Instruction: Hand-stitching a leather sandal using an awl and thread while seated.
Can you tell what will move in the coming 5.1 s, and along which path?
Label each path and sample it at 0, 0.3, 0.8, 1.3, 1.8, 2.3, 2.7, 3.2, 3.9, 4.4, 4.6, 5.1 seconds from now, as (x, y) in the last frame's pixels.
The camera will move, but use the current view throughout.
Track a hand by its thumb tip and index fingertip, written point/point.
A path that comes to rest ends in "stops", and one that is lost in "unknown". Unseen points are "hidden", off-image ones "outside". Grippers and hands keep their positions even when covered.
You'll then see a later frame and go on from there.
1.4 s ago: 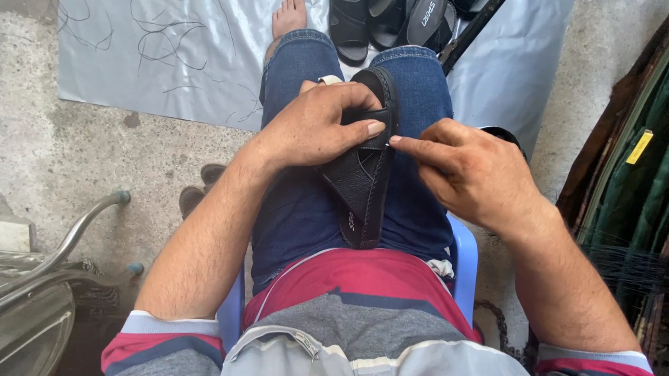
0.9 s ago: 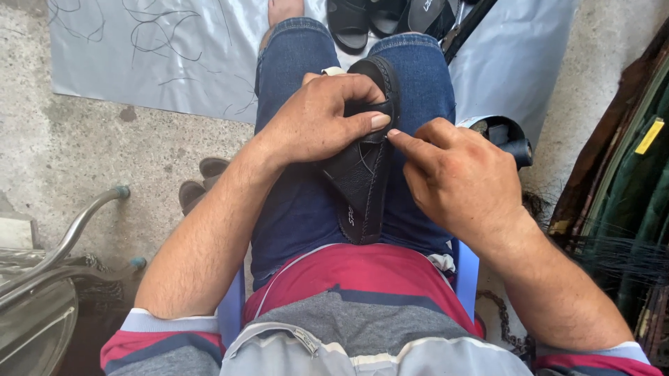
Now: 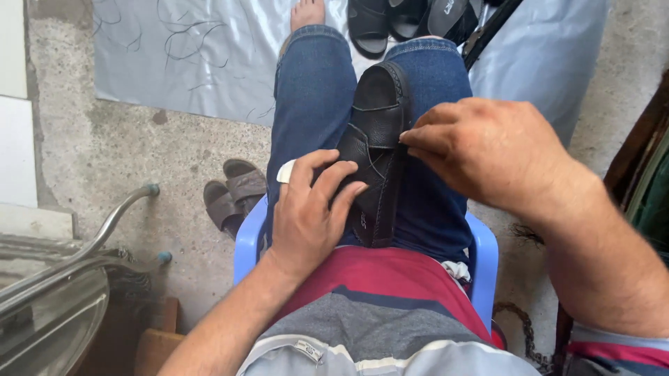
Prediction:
stitching awl: hidden hidden (402, 141) (396, 141) hidden hidden hidden (424, 143) (444, 146) (442, 144) (462, 151) (420, 141)
black stitching thread: hidden (334, 178) (394, 154) (381, 150) (396, 153) (401, 155) (444, 125) (405, 176) (393, 149) (386, 145) (395, 147) hidden
left hand: (360, 184)/(351, 165) (338, 197)/(337, 184) (374, 175)/(383, 161) (381, 166)/(366, 149) (384, 168)/(387, 139) (386, 171)/(391, 160) (380, 173)/(388, 164) (348, 202)/(343, 190) (381, 188)/(361, 159) (364, 166)/(368, 148) (303, 188)/(322, 173) (340, 182)/(327, 165)
right hand: (415, 148)/(407, 138) (415, 148)/(406, 139) (420, 143)/(404, 138) (411, 143)/(401, 136) (478, 156)/(433, 124) (409, 164)/(429, 164) (536, 132)/(523, 108) (415, 147)/(412, 138) (406, 142)/(404, 135) (402, 139)/(403, 133) (427, 160)/(425, 153) (450, 168)/(422, 136)

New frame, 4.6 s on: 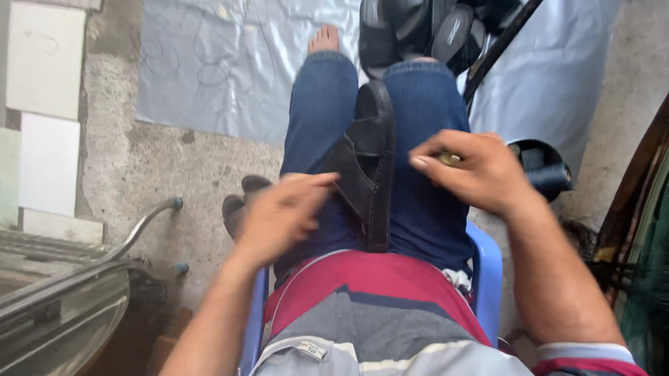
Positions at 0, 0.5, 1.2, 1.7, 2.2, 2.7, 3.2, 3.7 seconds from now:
black leather sandal: (366, 165) (366, 165) (369, 164) (368, 161) (366, 160) (363, 158) (374, 161) (369, 137)
stitching awl: (448, 159) (409, 149) (390, 151) (389, 152) hidden hidden hidden hidden
left hand: (307, 190)/(325, 180) (339, 185)/(328, 170) (373, 175)/(368, 167) (376, 173)/(377, 167) (378, 173)/(381, 166) (378, 174)/(380, 165) (384, 215)/(366, 199) (397, 174)/(389, 168)
right hand: (417, 167)/(415, 162) (436, 172)/(410, 145) (419, 158)/(390, 146) (414, 157)/(392, 147) (405, 150)/(391, 146) (394, 148)/(385, 146) (420, 149)/(412, 139) (434, 126)/(432, 110)

